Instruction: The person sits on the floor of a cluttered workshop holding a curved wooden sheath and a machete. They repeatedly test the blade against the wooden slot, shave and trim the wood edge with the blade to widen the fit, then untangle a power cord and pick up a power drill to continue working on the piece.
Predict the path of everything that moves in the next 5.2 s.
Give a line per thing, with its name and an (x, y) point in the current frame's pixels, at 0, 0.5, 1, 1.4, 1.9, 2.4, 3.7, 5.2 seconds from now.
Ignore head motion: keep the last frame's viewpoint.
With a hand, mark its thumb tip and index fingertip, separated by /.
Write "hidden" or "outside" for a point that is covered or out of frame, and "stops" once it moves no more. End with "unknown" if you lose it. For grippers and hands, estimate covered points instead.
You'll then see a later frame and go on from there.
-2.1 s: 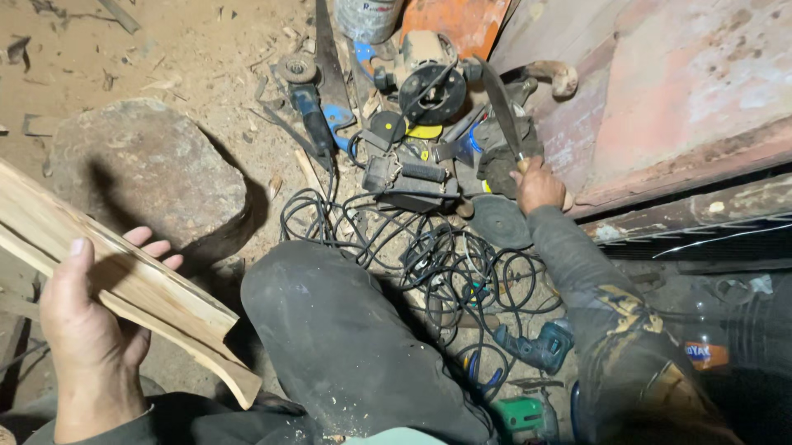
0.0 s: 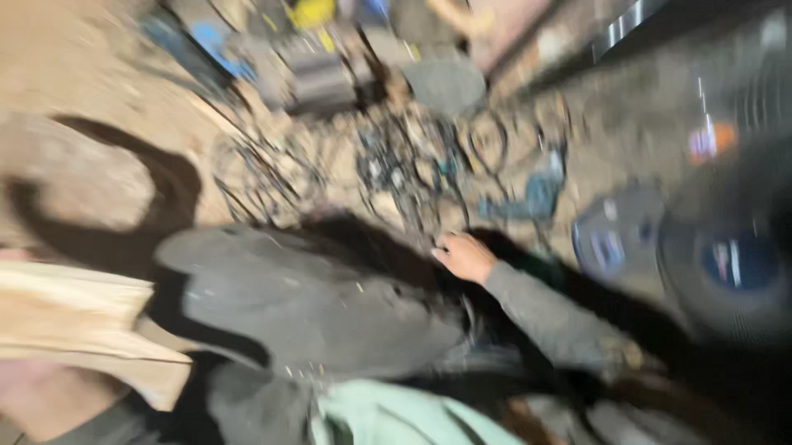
machete with wooden handle: (448, 10) outside (376, 20) (155, 190) (103, 215) (123, 217) (116, 247) (119, 268)
right hand: (428, 247)/(436, 245) outside (430, 108)/(403, 138) (276, 233)/(289, 252) (227, 256)/(237, 274) (237, 250)/(243, 269) (228, 270)/(236, 286) (231, 282)/(245, 307)

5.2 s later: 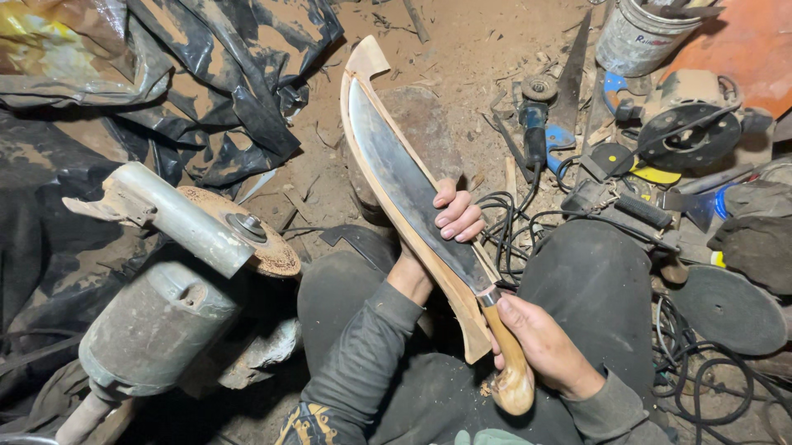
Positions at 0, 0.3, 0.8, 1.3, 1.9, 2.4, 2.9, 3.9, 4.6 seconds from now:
curved wooden sheath: (400, 213) (398, 211) (394, 197) (293, 172) (364, 201) (344, 200) (334, 194) (352, 197) (344, 195)
machete with wooden handle: (436, 229) (432, 228) (429, 214) (438, 289) (415, 221) (395, 222) (401, 232) (393, 218) (402, 226)
left hand: (430, 188)/(434, 205) (421, 183)/(426, 201) (359, 191)/(405, 152) (249, 199)/(301, 121) (328, 217)/(393, 149) (306, 214)/(369, 152) (308, 204)/(367, 140) (323, 205)/(381, 142) (313, 198)/(364, 135)
right hand: (504, 301)/(484, 320) (507, 306)/(481, 305) (492, 300)/(474, 298) (514, 374)/(507, 350) (485, 328)/(478, 305) (470, 324)/(466, 301) (468, 319)/(461, 298) (461, 311)/(459, 296) (467, 313)/(464, 303)

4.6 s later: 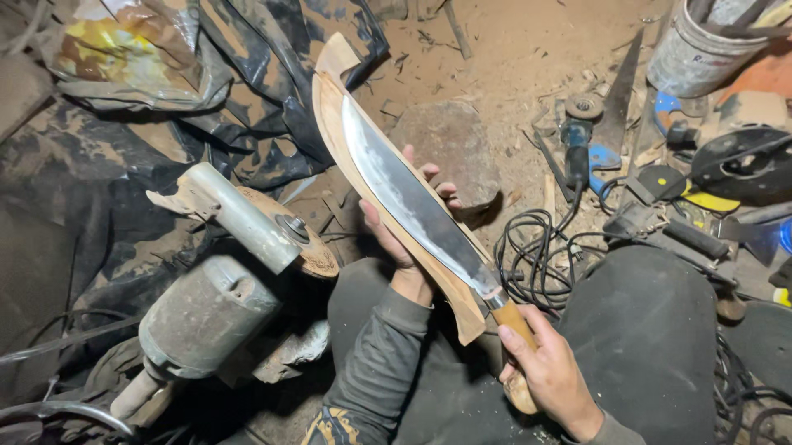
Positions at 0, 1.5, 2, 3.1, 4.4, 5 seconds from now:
curved wooden sheath: (386, 204) (415, 241) (364, 286) (361, 324) (354, 357) (362, 353)
machete with wooden handle: (439, 237) (680, 243) (599, 289) (481, 346) (379, 430) (372, 436)
left hand: (358, 205)/(408, 148) (389, 191)/(450, 215) (334, 294)/(380, 263) (230, 324)/(269, 269) (208, 417)/(262, 335) (215, 417)/(270, 342)
right hand: (502, 330)/(497, 319) (693, 389)/(678, 359) (644, 384)/(622, 365) (540, 367)/(527, 340) outside/(365, 393) outside/(361, 410)

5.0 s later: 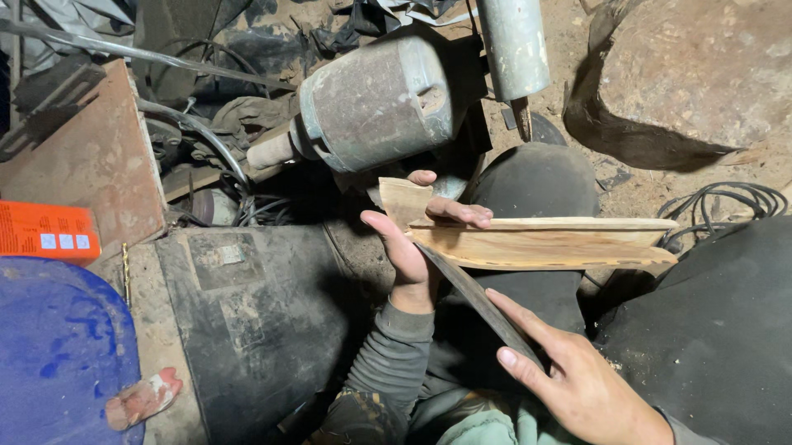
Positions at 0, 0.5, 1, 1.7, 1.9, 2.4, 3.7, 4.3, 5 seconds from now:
curved wooden sheath: (532, 242) (531, 244) (529, 243) (529, 228) (533, 228) (527, 226) (541, 237) stops
machete with wooden handle: (501, 324) (497, 324) (490, 328) (486, 330) (487, 327) (508, 335) stops
left hand: (359, 218)/(432, 175) (356, 217)/(426, 178) (356, 223)/(417, 193) (358, 227)/(417, 196) (360, 225)/(414, 193) (365, 219)/(407, 191) (359, 224)/(404, 217) (362, 223)/(406, 214) (365, 218)/(409, 208)
right hand: (504, 356)/(493, 292) (499, 352)/(487, 291) (487, 352)/(481, 294) (476, 352)/(479, 287) (481, 354)/(485, 290) (502, 364)/(506, 294) (509, 362)/(502, 306) (497, 357)/(495, 296) (502, 365)/(505, 300)

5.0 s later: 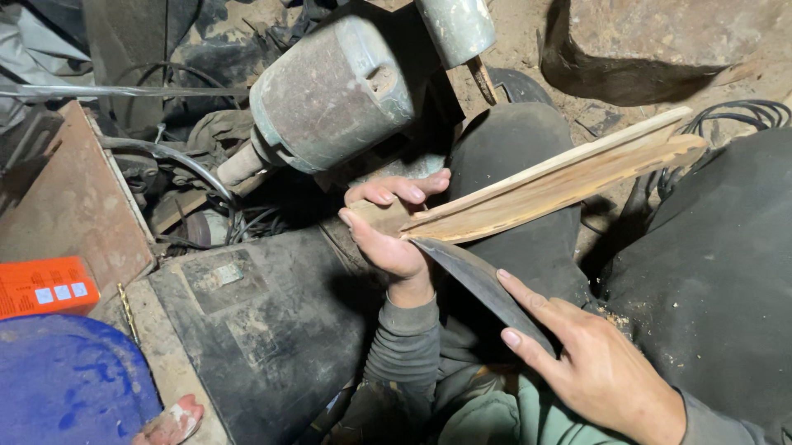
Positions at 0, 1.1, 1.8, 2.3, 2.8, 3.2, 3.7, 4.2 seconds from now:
curved wooden sheath: (526, 194) (543, 164) (567, 171) (563, 165) (559, 182) (375, 260) (573, 170) (614, 121)
machete with wooden handle: (510, 311) (532, 304) (547, 292) (545, 289) (588, 292) outside outside (715, 169)
left hand: (339, 214)/(384, 194) (354, 187)/(394, 165) (373, 183)/(418, 163) (373, 171)/(413, 150) (367, 173)/(405, 154) (167, 80)/(237, 110) (557, 163)/(607, 110) (571, 57)/(698, 36)
right hand: (510, 338)/(504, 271) (520, 324)/(523, 245) (539, 315)/(524, 246) (525, 312)/(536, 232) (571, 312)/(579, 234) outside outside (697, 197)/(733, 172)

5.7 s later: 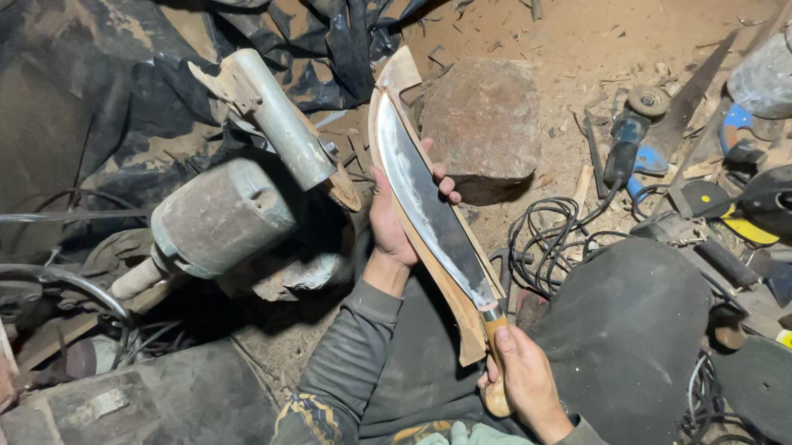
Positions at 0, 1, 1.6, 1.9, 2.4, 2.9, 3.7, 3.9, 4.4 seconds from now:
curved wooden sheath: (418, 222) (421, 219) (427, 224) (433, 225) (435, 219) (441, 213) (461, 185) (453, 177) (455, 180)
machete with wooden handle: (445, 241) (445, 243) (452, 247) (452, 246) (454, 241) (461, 239) (496, 296) (493, 295) (490, 290)
left hand: (367, 168)/(430, 140) (379, 185)/(452, 169) (382, 186)/(450, 166) (390, 193)/(458, 176) (405, 200)/(464, 185) (410, 211)/(477, 209) (467, 193)/(477, 183) (467, 194)/(471, 182) (456, 190)/(454, 177)
right hand: (503, 329)/(484, 346) (503, 332)/(484, 344) (504, 330)/(484, 340) (505, 328)/(481, 338) (508, 326)/(484, 344) (517, 323)/(485, 347) (565, 344)/(531, 325) stops

